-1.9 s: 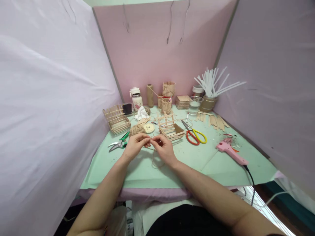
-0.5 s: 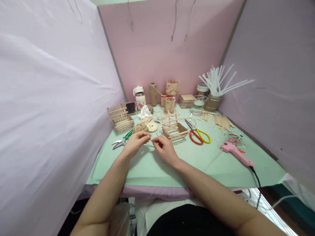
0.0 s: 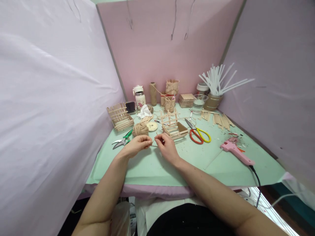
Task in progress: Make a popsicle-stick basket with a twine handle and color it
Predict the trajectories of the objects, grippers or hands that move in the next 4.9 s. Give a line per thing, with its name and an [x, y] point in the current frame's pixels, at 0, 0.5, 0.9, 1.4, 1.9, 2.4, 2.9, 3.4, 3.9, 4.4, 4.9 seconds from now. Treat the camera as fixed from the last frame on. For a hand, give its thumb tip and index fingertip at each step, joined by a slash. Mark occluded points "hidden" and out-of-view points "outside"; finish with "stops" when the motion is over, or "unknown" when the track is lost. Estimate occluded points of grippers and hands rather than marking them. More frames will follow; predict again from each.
left hand: [154, 142]/[151, 143] [156, 144]/[153, 144] [154, 138]/[152, 139] [155, 138]/[153, 135] [155, 138]/[155, 138] [154, 138]/[155, 138] [156, 137]/[150, 132] [156, 137]/[151, 133] [155, 138]/[154, 132] [155, 139]/[152, 135] [154, 136]/[150, 135]

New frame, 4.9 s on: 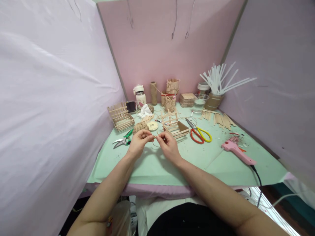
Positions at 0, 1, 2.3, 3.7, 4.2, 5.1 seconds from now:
left hand: [154, 136]/[150, 135] [156, 139]/[157, 139] [156, 137]/[156, 141] [155, 138]/[155, 141] [156, 137]/[156, 139] [157, 141]/[157, 142]

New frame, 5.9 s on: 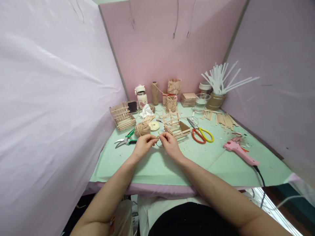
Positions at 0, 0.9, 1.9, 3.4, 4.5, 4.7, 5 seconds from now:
right hand: [160, 135]/[160, 139] [160, 134]/[158, 134] [159, 138]/[156, 132] [162, 132]/[163, 137] [159, 138]/[157, 139] [161, 135]/[160, 138] [160, 135]/[160, 139]

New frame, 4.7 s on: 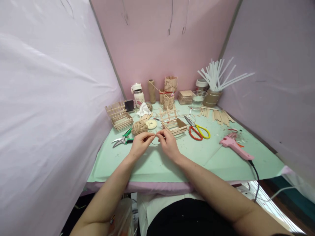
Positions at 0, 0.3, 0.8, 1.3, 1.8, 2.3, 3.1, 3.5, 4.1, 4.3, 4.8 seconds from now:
left hand: [155, 137]/[155, 136] [155, 137]/[156, 138] [156, 137]/[155, 138] [155, 136]/[155, 139] [154, 136]/[156, 137] [154, 136]/[154, 139] [155, 136]/[155, 139] [155, 135]/[154, 138] [158, 138]/[156, 140] [159, 140]/[156, 142] [158, 140]/[156, 143]

